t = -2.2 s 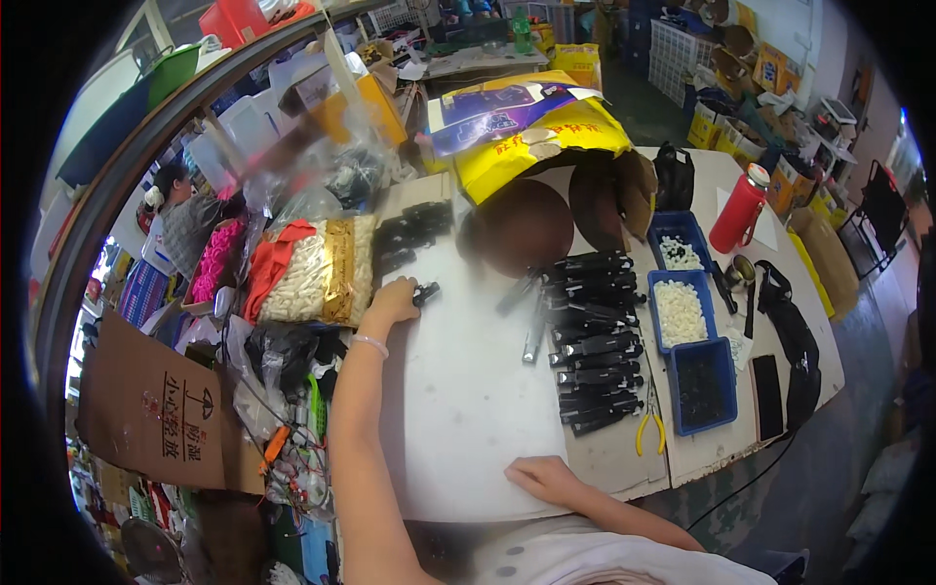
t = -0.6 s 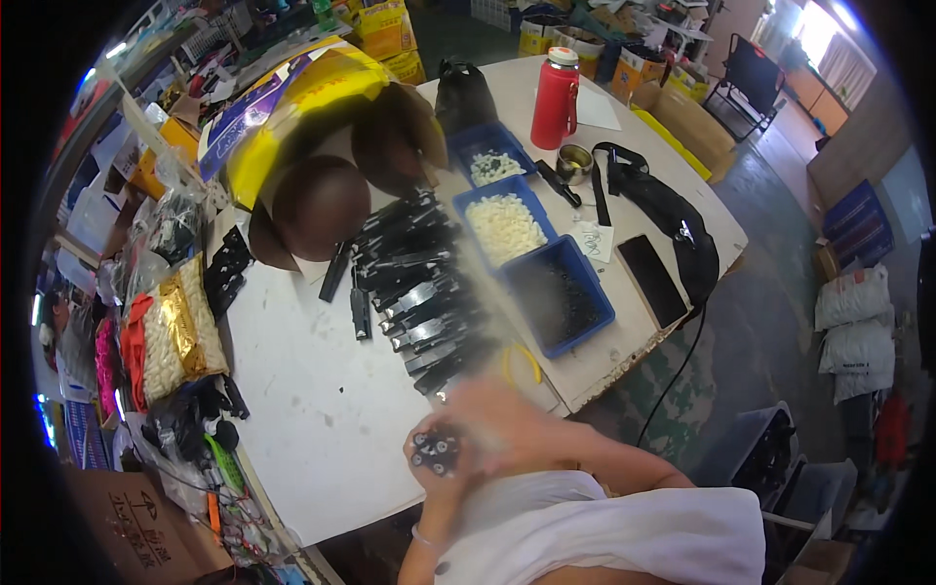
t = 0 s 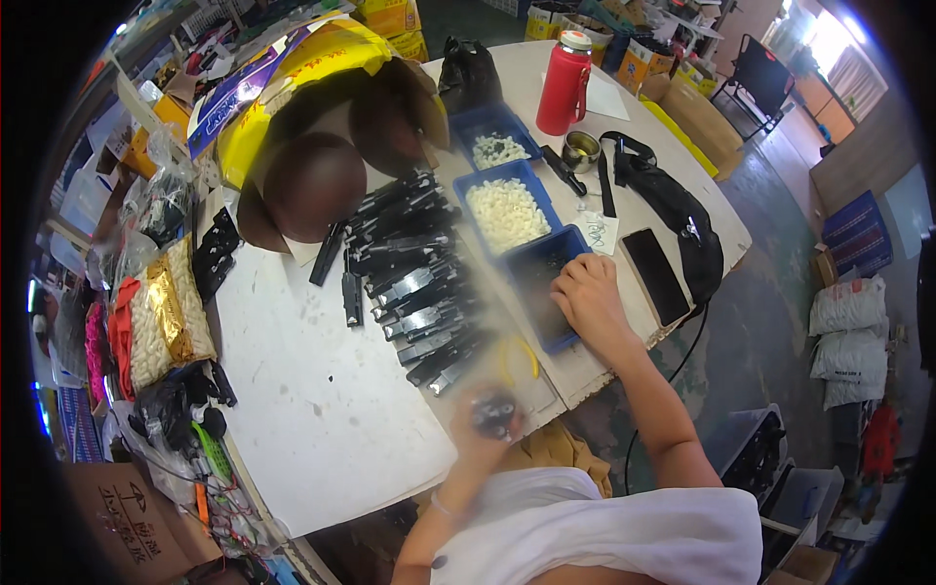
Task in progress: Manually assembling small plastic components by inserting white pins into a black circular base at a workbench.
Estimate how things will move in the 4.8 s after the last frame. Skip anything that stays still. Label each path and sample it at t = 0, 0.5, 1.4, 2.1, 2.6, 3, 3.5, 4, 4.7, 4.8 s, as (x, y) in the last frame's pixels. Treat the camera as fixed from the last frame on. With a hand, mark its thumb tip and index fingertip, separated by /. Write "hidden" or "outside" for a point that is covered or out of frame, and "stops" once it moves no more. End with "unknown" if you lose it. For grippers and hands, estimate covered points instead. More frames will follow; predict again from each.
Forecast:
left hand: (514, 408)/(491, 390) (522, 408)/(495, 390) (522, 408)/(499, 387) (534, 408)/(509, 381) stops
right hand: (558, 298)/(559, 290) (562, 301)/(564, 295) (556, 306)/(559, 299) (519, 387)/(509, 378) (544, 393)/(510, 384) (540, 385)/(514, 384) (571, 297)/(571, 286) (557, 298)/(559, 289) (547, 406)/(531, 400) (548, 407)/(531, 400)

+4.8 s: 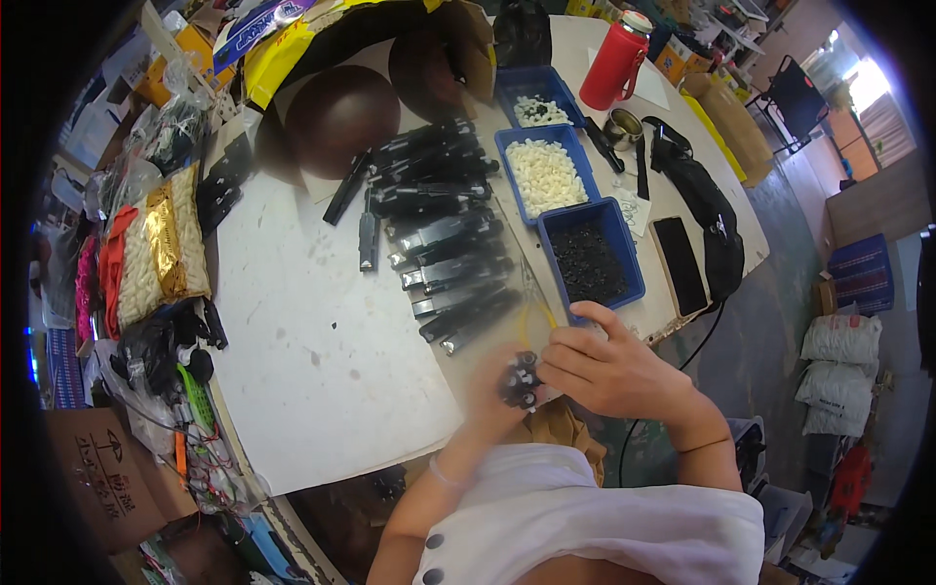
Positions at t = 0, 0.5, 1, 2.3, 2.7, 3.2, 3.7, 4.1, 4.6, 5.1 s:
right hand: (569, 379)/(554, 370) (559, 386)/(551, 376) (565, 386)/(552, 381) (605, 311)/(610, 294) (594, 273)/(593, 264) (590, 269)/(591, 261) (541, 376)/(540, 366) (528, 384)/(523, 376) (550, 381)/(532, 371) (613, 259)/(610, 250)

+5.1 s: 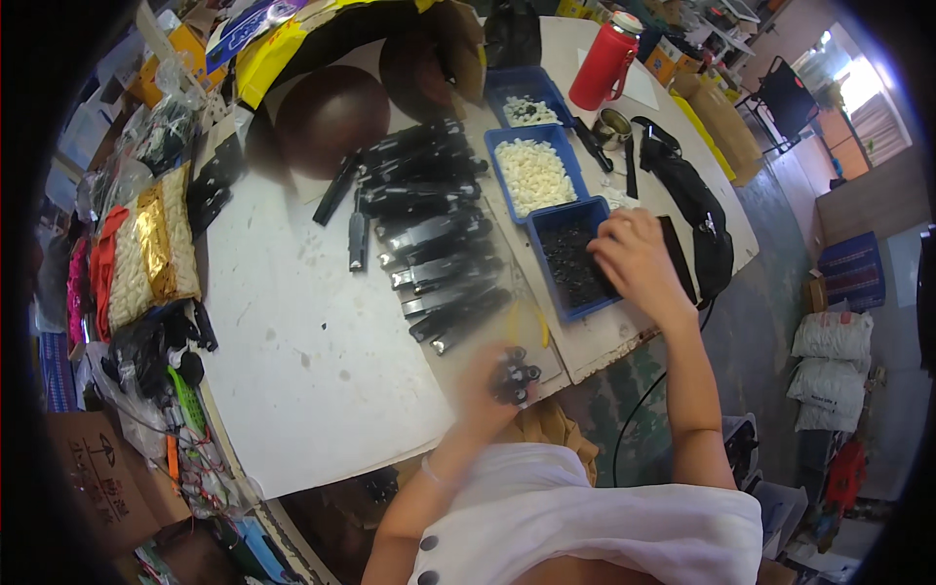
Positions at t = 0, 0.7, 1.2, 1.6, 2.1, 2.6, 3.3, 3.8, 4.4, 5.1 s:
right hand: (602, 258)/(599, 249) (578, 265)/(579, 257) (572, 321)/(574, 309) (542, 389)/(532, 377) (545, 385)/(530, 386) (551, 381)/(541, 386) (569, 230)/(556, 216) (539, 185)/(530, 173) (540, 333)/(532, 316) (530, 364)/(527, 347)

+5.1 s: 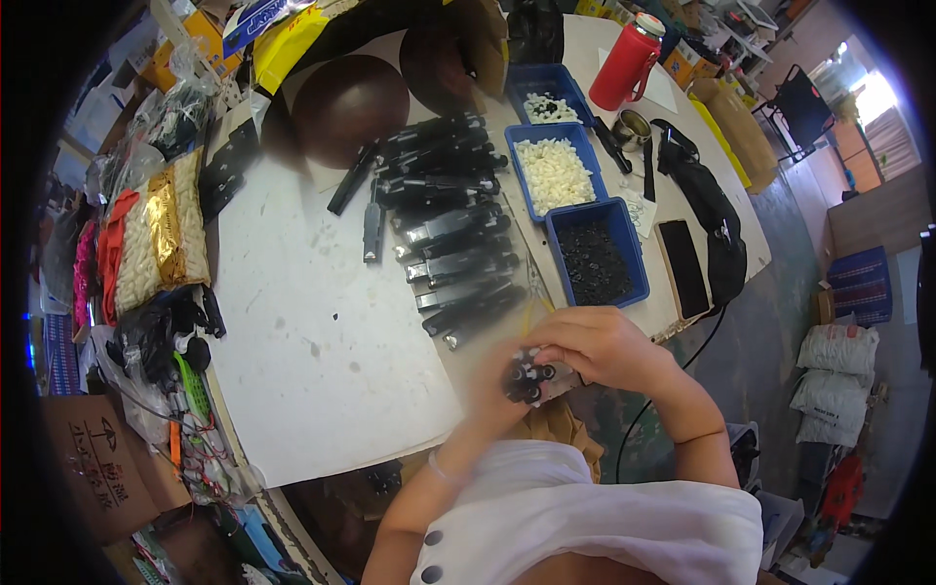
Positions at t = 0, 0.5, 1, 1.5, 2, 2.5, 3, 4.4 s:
right hand: (542, 363)/(540, 346) (548, 387)/(541, 371) (557, 176)/(564, 174) (573, 184)/(569, 172) (549, 371)/(548, 363) (557, 382)/(553, 370) (558, 388)/(561, 380) (558, 169)/(562, 164)

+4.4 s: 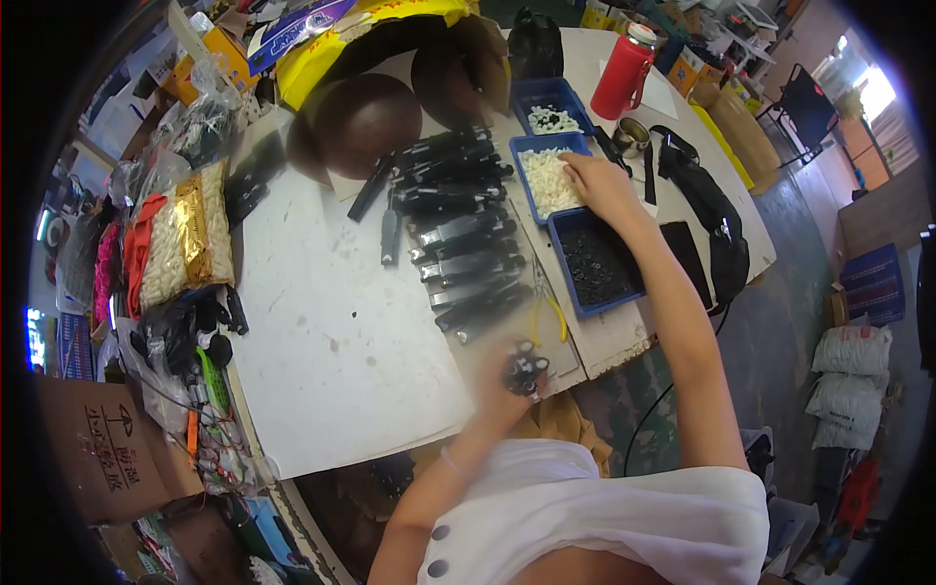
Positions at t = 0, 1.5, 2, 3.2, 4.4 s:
left hand: (543, 369)/(524, 342) (542, 367)/(532, 333) (548, 373)/(527, 339) (555, 375)/(530, 339) (529, 357)/(505, 314)
right hand: (561, 177)/(565, 173) (533, 386)/(535, 376) (536, 295)/(535, 286) (560, 386)/(546, 377) (539, 386)/(548, 383)

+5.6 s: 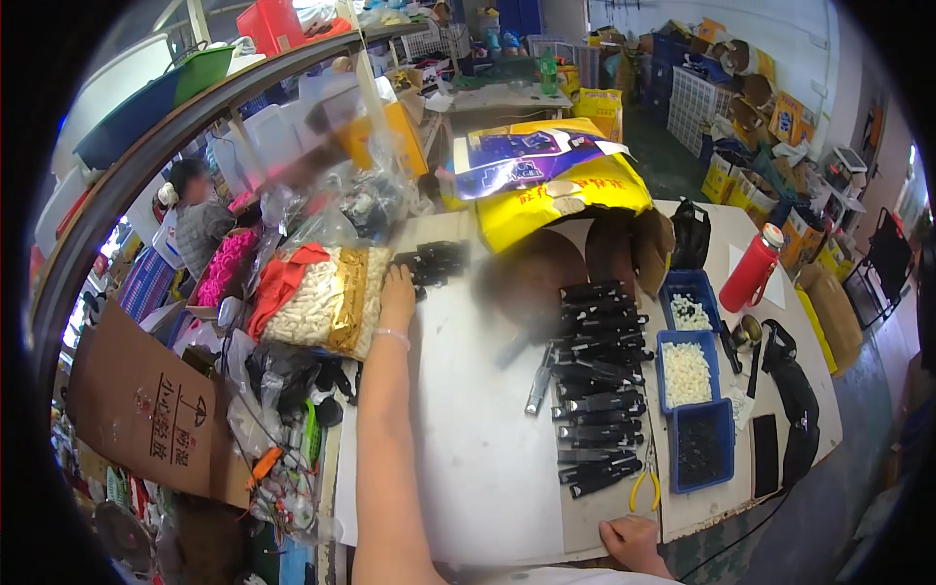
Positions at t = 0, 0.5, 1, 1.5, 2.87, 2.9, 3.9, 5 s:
bundle of black plastic parts: (417, 272) (412, 280) (427, 282) (463, 418) (624, 526) (623, 527) (615, 527) (613, 525)
left hand: (403, 289)/(402, 267) (424, 315)/(427, 280) (429, 300)/(428, 279) (485, 428)/(467, 391) (602, 532)/(600, 507) (602, 532)/(600, 507) (629, 533)/(626, 508) (624, 533)/(614, 507)
right hand: (601, 527)/(609, 533) (602, 526)/(611, 532) (602, 527)/(610, 533) (601, 529)/(607, 531) (700, 447)/(703, 441) (700, 447)/(703, 442) (632, 513)/(630, 504) (654, 498)/(632, 506)

